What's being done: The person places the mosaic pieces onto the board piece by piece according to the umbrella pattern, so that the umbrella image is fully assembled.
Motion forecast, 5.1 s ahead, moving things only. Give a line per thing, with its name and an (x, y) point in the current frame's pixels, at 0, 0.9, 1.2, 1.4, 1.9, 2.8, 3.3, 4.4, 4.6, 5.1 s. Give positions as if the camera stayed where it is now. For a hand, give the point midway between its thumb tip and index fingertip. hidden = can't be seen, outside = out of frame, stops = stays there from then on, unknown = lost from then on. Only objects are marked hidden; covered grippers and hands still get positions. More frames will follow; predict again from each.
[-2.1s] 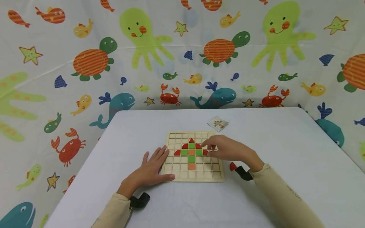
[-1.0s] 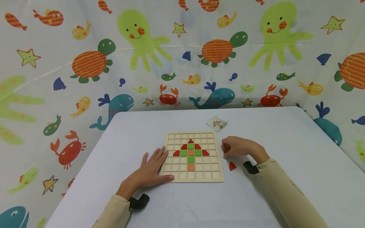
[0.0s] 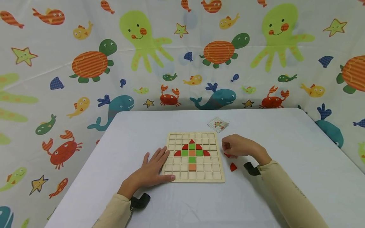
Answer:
red quarter-circle mosaic piece: (228, 155) (197, 168) (192, 174) stops
right hand: (222, 154) (195, 166) (189, 173) (189, 175) (191, 176) (189, 177) (188, 177) (205, 163) (217, 163) (228, 169)

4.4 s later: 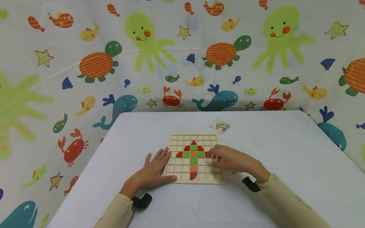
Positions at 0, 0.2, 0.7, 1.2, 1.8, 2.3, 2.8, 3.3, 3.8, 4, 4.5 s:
red quarter-circle mosaic piece: (233, 168) (233, 168) (234, 166) (233, 164) (231, 163) (226, 161) (218, 152) (200, 152) (183, 165) (182, 169) (184, 173)
right hand: (206, 163) (218, 164) (228, 169) (230, 168) (226, 166) (224, 162) (215, 152) (195, 153) (177, 163) (178, 168) (178, 173)

